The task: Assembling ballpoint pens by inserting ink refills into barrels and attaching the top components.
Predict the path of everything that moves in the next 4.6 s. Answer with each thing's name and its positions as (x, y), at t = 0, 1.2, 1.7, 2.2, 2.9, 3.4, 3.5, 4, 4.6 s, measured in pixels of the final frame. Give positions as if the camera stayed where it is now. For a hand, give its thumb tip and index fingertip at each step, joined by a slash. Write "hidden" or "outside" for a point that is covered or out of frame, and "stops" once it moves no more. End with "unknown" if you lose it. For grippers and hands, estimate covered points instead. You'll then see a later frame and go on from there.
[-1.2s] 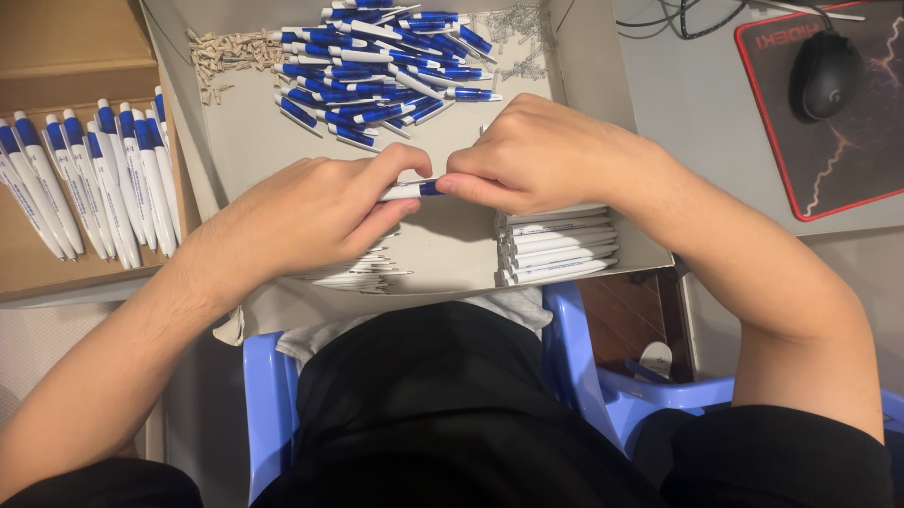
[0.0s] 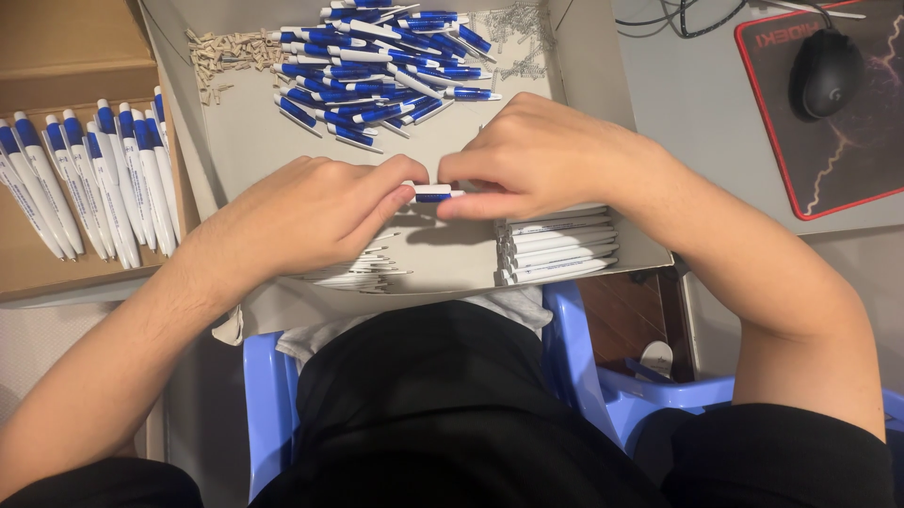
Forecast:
right hand: (443, 212)/(485, 187) (439, 191)/(484, 180) (443, 193)/(482, 179) (440, 189)/(491, 180) (444, 205)/(468, 180) (443, 194)/(470, 182) (442, 193)/(482, 181) (445, 183)/(512, 180) (440, 193)/(475, 178)

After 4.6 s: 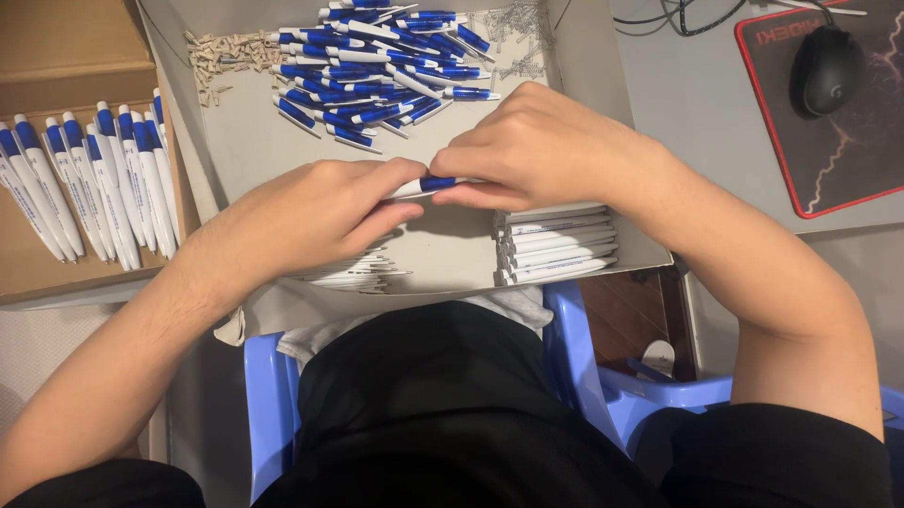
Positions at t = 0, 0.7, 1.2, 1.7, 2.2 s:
white ballpoint pen with blue top: (408, 188) (380, 144) (35, 95) (115, 163) (124, 178)
left hand: (412, 213)/(409, 195) (360, 166)/(356, 167) (49, 94)/(50, 108) (94, 133)/(82, 114) (317, 237)/(303, 242)
right hand: (439, 193)/(474, 178) (448, 163)/(478, 161) (444, 151)/(511, 159) (469, 144)/(514, 158) (470, 75)/(513, 103)

